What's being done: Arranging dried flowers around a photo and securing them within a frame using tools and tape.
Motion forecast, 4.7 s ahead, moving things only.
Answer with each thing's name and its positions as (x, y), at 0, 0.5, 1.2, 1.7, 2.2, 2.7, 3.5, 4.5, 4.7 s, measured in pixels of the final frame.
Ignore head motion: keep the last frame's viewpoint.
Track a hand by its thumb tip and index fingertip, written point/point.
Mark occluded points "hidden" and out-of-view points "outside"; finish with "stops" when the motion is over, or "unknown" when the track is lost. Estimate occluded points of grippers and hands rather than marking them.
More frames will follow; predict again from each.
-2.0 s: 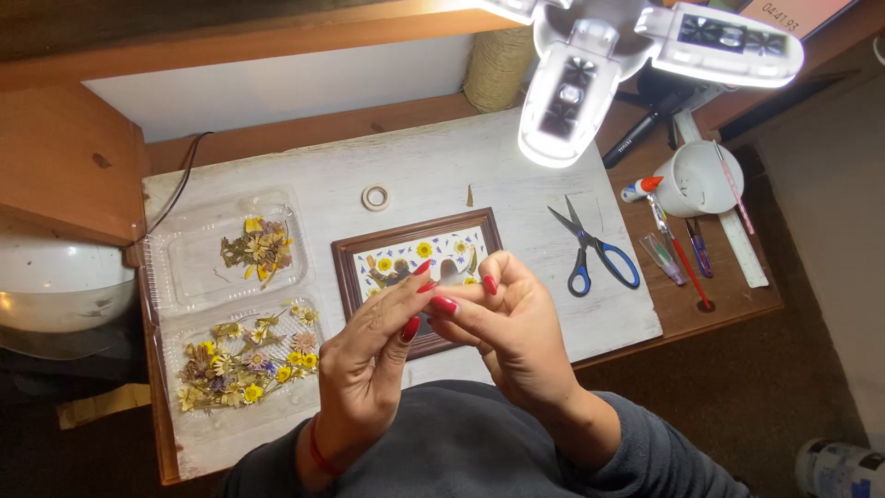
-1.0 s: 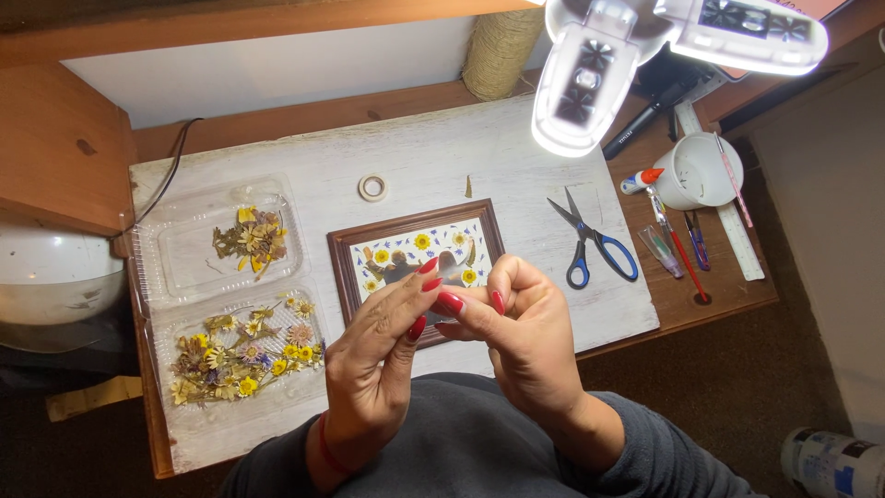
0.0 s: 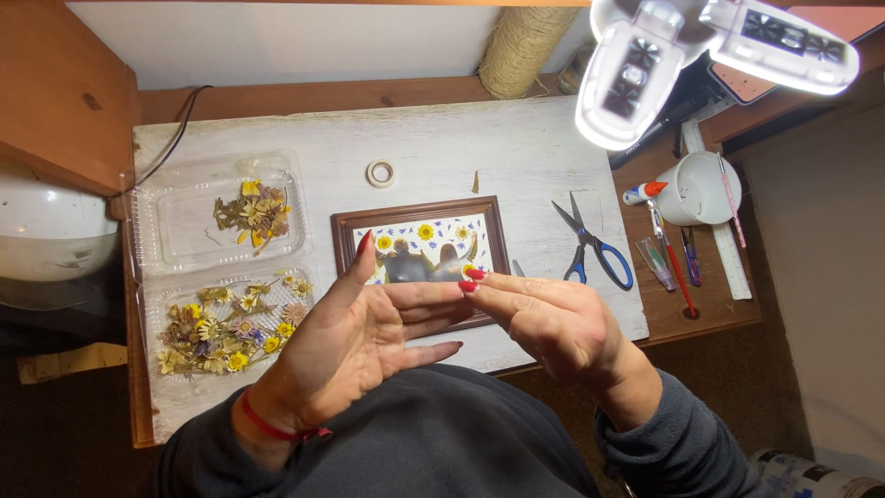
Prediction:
tiny piece of double-sided tape: (462, 284) (460, 287) (452, 261) (467, 280) (459, 282) (457, 281) (456, 278) hidden hidden
left hand: (361, 237)/(468, 290) (363, 242)/(468, 297) (345, 255)/(445, 264) (435, 401)/(457, 280) (383, 374)/(447, 284) (366, 363)/(443, 285) (370, 365)/(448, 281) (299, 241)/(460, 302) (301, 245)/(453, 304)
right hand: (488, 304)/(490, 292) (481, 307)/(478, 293) (482, 299)/(505, 292) (490, 283)/(512, 278) (483, 284)/(512, 285) (481, 284)/(509, 288) (484, 284)/(512, 290) (472, 313)/(472, 297) (468, 315)/(478, 297)

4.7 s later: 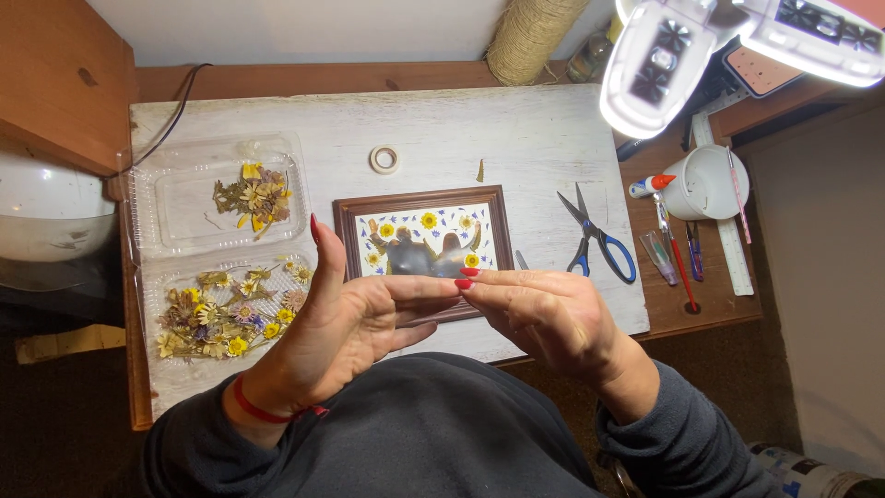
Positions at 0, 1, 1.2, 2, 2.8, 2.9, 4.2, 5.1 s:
left hand: (309, 226)/(461, 291) (399, 412)/(451, 264) (394, 406)/(452, 267) (349, 357)/(444, 268) (355, 363)/(443, 265) (356, 367)/(443, 265) (272, 238)/(456, 267) (290, 227)/(448, 298)
right hand: (477, 302)/(490, 284) (492, 274)/(509, 251) (488, 274)/(495, 252) (481, 275)/(507, 265) (481, 270)/(504, 265) (480, 270)/(507, 267) (477, 280)/(519, 270) (474, 303)/(485, 287)

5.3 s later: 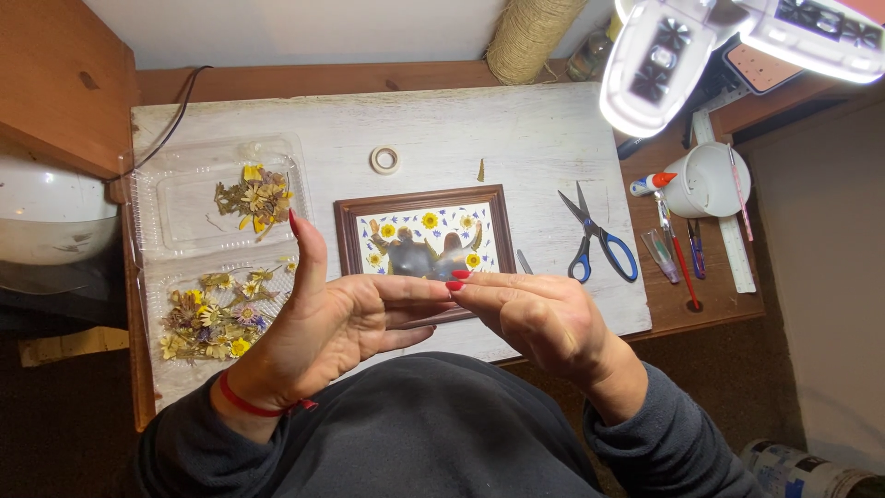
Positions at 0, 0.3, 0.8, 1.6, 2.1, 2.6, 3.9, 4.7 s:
left hand: (289, 224)/(446, 297) (291, 232)/(445, 295) (290, 273)/(443, 272) (338, 401)/(440, 273) (291, 330)/(438, 275) (418, 296)/(436, 256) (280, 243)/(445, 294) (286, 251)/(439, 285)
right hand: (474, 305)/(489, 296) (465, 304)/(479, 288) (484, 278)/(523, 274) (476, 275)/(509, 275) (473, 275)/(509, 280) (490, 275)/(502, 269) (462, 309)/(478, 309) (444, 305)/(492, 307)

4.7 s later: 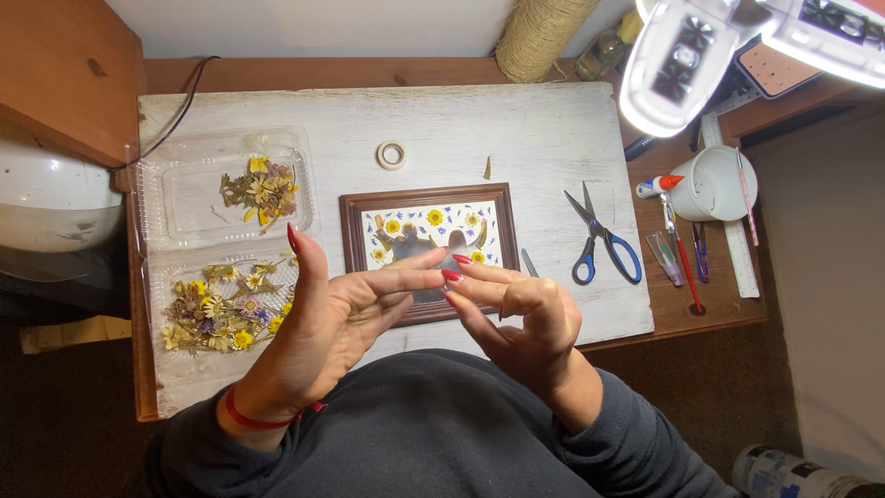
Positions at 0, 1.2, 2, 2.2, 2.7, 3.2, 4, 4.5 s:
metal tweezers: (532, 270) (532, 270) (532, 270) (541, 270) (570, 233) (503, 238) stops
tiny piece of double-sided tape: hidden (443, 257) hidden hidden hidden (447, 249) (433, 240) (443, 249)
left hand: (292, 238)/(444, 277) (409, 276)/(428, 261) (388, 288)/(417, 249) (389, 289)/(418, 248) (393, 293)/(424, 245) (407, 305)/(437, 254) (408, 305)/(429, 246) (408, 309)/(437, 256)
right hand: (448, 297)/(498, 301) (578, 270)/(584, 266) (545, 278)/(554, 269) (542, 280)/(550, 279) (565, 244)/(564, 232) (485, 248)/(480, 236) stops

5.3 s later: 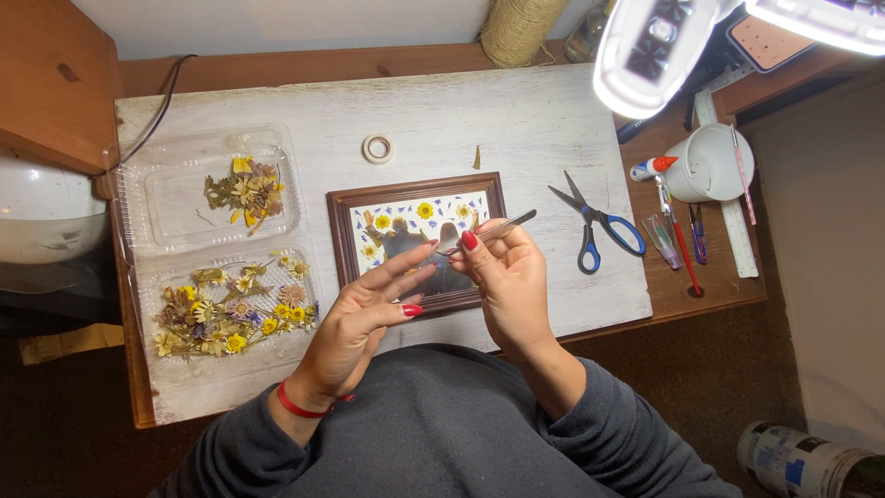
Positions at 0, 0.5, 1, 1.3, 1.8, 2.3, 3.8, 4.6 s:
left hand: (400, 312)/(428, 249) (399, 310)/(427, 250) (403, 312)/(429, 249) (406, 316)/(429, 246) (412, 310)/(422, 241) (415, 289)/(415, 261) (438, 280)/(435, 251) (440, 279)/(439, 246)

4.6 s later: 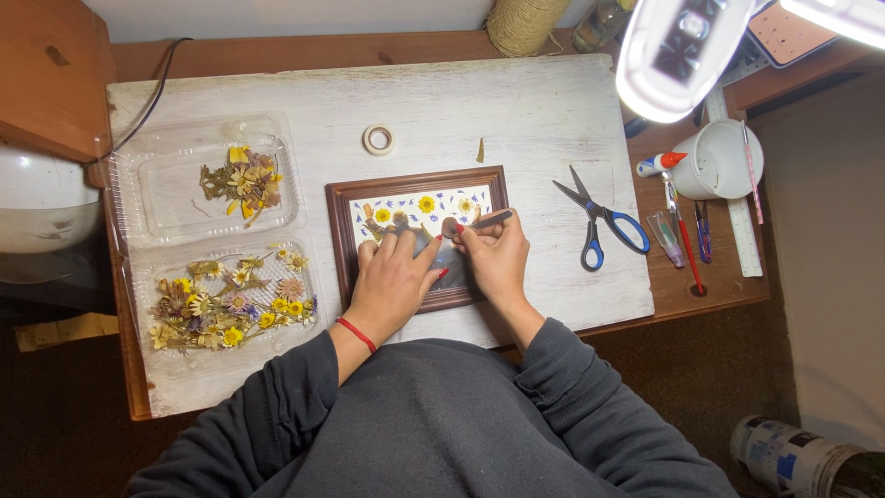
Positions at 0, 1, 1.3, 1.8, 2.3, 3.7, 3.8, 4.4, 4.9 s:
metal tweezers: (477, 227) (470, 230) (472, 228) (470, 227) (535, 141) (484, 225) stops
small narrow dried leaf: (480, 151) (480, 151) (480, 151) (480, 151) (480, 151) (443, 231) stops
left hand: (440, 274)/(438, 241) (441, 277)/(435, 239) (441, 278)/(437, 238) (441, 278)/(438, 238) (430, 274)/(424, 240) (416, 273)/(420, 245) (419, 273)/(423, 245) (438, 287)/(434, 243) (442, 290)/(434, 242)
right hand: (463, 225)/(479, 225) (455, 230)/(470, 226) (461, 226)/(474, 222) (457, 227)/(469, 223) (519, 148)/(531, 139) (471, 222)/(478, 227) (468, 222)/(478, 228) stops

